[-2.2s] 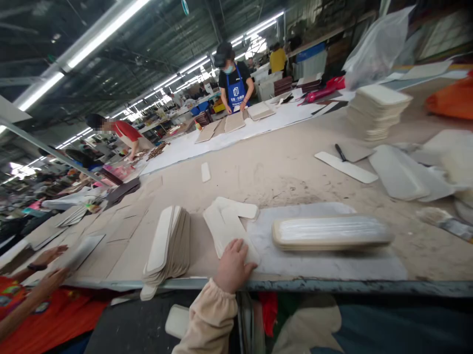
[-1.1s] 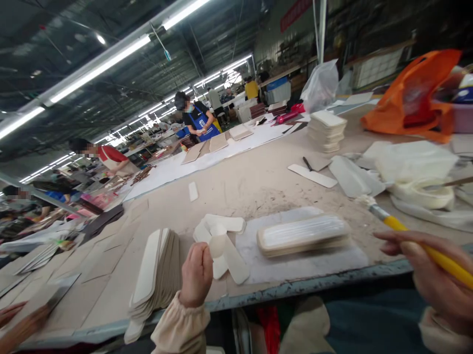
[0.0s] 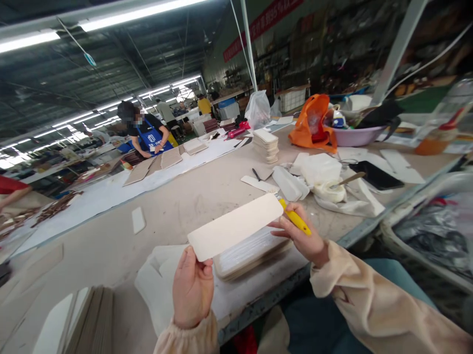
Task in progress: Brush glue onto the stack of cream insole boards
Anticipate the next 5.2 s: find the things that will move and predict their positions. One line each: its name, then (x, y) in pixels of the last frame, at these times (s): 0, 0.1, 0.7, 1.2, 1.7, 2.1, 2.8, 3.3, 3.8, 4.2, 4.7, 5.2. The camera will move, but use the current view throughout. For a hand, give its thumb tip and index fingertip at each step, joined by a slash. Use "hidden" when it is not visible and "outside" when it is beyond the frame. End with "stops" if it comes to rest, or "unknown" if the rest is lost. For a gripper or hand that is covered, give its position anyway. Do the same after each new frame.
yellow-handled glue brush: (293, 216) (297, 215) (298, 218) (294, 224) (294, 224) (295, 224) (294, 223) (294, 220) (294, 220) (299, 217) (323, 210) (329, 211)
white rounded strip: (236, 226) (239, 226) (247, 238) (253, 244) (253, 245) (253, 246) (250, 247) (251, 245) (251, 246) (250, 242) (289, 270) (310, 282)
cream insole board: (251, 250) (251, 250) (251, 250) (251, 250) (251, 250) (251, 250) (251, 250) (251, 250) (251, 250) (252, 244) (293, 271) (315, 284)
left hand: (194, 247)/(200, 252) (196, 247)/(201, 250) (211, 259)/(213, 266) (216, 266)/(219, 272) (215, 264)/(212, 260) (221, 265)/(216, 258) (222, 263)/(215, 258) (222, 263)/(215, 257) (222, 263)/(216, 257) (229, 256)/(219, 236) (280, 265)/(280, 269) (301, 266)/(299, 258)
right hand: (280, 219)/(287, 212) (282, 217)/(292, 210) (282, 223)/(292, 221) (283, 229)/(290, 226) (284, 230)/(291, 227) (284, 230)/(290, 228) (287, 231)/(289, 227) (283, 229)/(289, 221) (283, 231)/(289, 223) (282, 227)/(295, 220) (304, 220)/(315, 211) (312, 218)/(321, 211)

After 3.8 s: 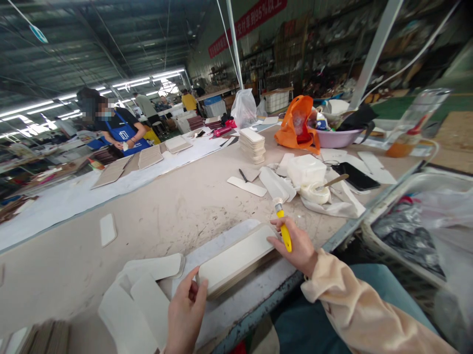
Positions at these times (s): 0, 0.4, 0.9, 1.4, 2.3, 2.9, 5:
yellow-handled glue brush: (283, 226) (288, 225) (314, 218) (319, 218) (311, 219) (313, 225) (303, 237)
white rounded strip: (238, 257) (237, 255) (280, 288) (302, 300) (303, 297) (309, 311) hidden
cream insole board: (239, 261) (238, 258) (282, 290) (305, 302) (305, 300) (311, 313) hidden
left hand: (205, 280)/(199, 271) (213, 272)/(202, 248) (269, 281)/(269, 284) (292, 280)/(289, 269) (314, 325)/(307, 311) (308, 317)/(306, 300) outside
right hand: (272, 238)/(278, 229) (271, 236)/(285, 227) (295, 231)/(306, 219) (302, 226)/(311, 217) (293, 229)/(304, 218) (294, 234)/(305, 223) (299, 237)/(293, 231)

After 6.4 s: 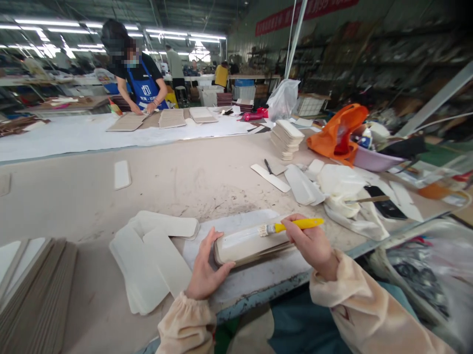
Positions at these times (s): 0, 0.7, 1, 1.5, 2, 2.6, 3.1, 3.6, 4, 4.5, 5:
yellow-handled glue brush: (290, 226) (287, 233) (258, 243) (314, 230) (327, 232) (300, 247) (326, 239) (350, 231) (365, 243) (329, 217) (312, 215)
white rounded strip: (169, 263) (169, 263) (169, 263) (169, 263) (169, 263) (169, 263) (169, 263) (170, 263) (163, 266) (266, 240) (262, 234)
left hand: (231, 260)/(217, 230) (231, 262)/(216, 230) (232, 261)/(214, 228) (230, 259)/(218, 232) (229, 259)/(217, 232) (228, 259)/(217, 231) (233, 271)/(211, 236) (194, 300)/(195, 293) (147, 306)/(141, 295) (235, 249)/(228, 242) (224, 241)/(220, 252)
right hand: (284, 220)/(285, 229) (282, 228)/(281, 235) (253, 238)/(254, 246) (305, 224)/(305, 232) (316, 229)/(313, 226) (295, 245)/(289, 247) unknown

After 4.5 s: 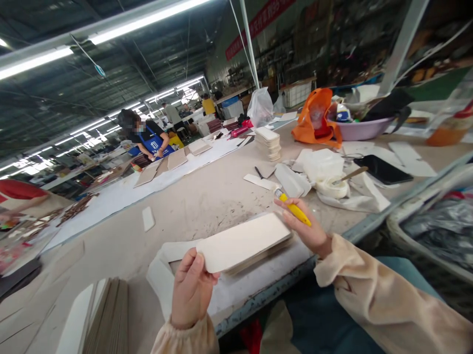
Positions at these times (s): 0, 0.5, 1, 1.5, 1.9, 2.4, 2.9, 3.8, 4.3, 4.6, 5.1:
yellow-handled glue brush: (293, 207) (284, 209) (280, 212) (280, 215) (250, 249) (286, 219) (290, 217) (289, 189) (278, 190) (275, 187) (270, 186)
white rounded strip: (242, 242) (249, 238) (250, 240) (249, 242) (249, 242) (248, 241) (248, 240) (253, 235) (236, 232) (233, 226) (231, 224)
cream insole board: (255, 256) (255, 256) (255, 256) (255, 256) (255, 256) (255, 256) (249, 242) (253, 237) (237, 234) (233, 228) (231, 226)
left hand: (202, 255)/(203, 251) (217, 251)/(218, 261) (221, 255)/(220, 266) (222, 255)/(219, 260) (224, 254)/(218, 250) (224, 254)/(218, 250) (222, 254)/(217, 250) (229, 259)/(238, 253) (217, 254)/(221, 250) (210, 244)/(214, 241) (204, 240)/(214, 241)
right hand: (283, 213)/(286, 206) (271, 215)/(280, 210) (269, 218)/(274, 213) (272, 220)/(273, 215) (246, 266)/(249, 257) (275, 227)/(280, 221) (278, 223)/(285, 219) (272, 194)/(288, 188) (261, 196)/(274, 191) (258, 193)/(271, 187) (255, 192)/(267, 188)

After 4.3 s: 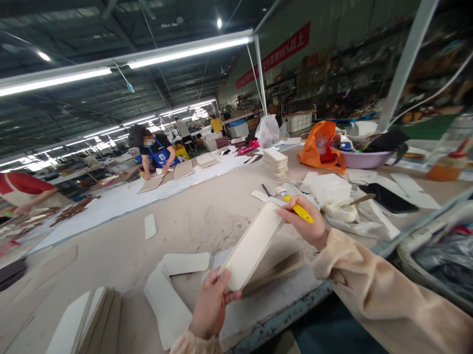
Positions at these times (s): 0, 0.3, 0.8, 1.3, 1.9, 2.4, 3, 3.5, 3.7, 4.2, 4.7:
yellow-handled glue brush: (296, 207) (292, 205) (287, 203) (280, 202) (265, 195) (256, 197) (264, 190) (313, 236) (298, 248) (250, 255) (280, 238)
white rounded strip: (252, 247) (249, 240) (247, 238) (247, 233) (240, 220) (237, 217) stops
cream insole board: (253, 249) (249, 242) (247, 239) (246, 233) (239, 220) (236, 217) stops
left hand: (233, 267)/(233, 265) (225, 257)/(227, 255) (219, 251)/(227, 255) (221, 249)/(223, 250) (220, 225)/(219, 228) (216, 226)/(215, 226) (217, 222)/(215, 221) (243, 293)/(232, 257) (243, 290)/(233, 257) (242, 288)/(225, 251) (241, 285)/(225, 250)
right hand: (280, 212)/(291, 208) (276, 209)/(288, 205) (272, 208)/(284, 205) (268, 207)/(278, 204) (258, 202)/(263, 198) (254, 204)/(254, 199) (258, 196)/(262, 194) (305, 238)/(303, 235) (290, 245)/(285, 244) (244, 250)/(248, 260) (271, 234)/(276, 242)

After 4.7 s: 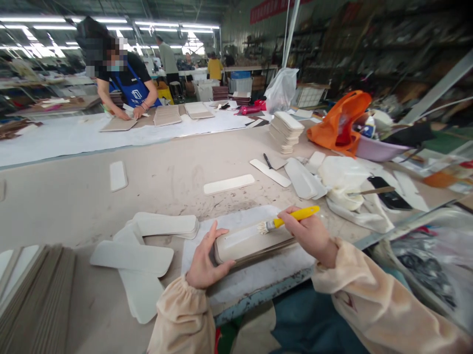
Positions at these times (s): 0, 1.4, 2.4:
yellow-handled glue brush: (290, 218) (314, 219) (264, 242)
right hand: (281, 213)/(282, 221) (308, 215)/(309, 221) (256, 236)/(262, 246)

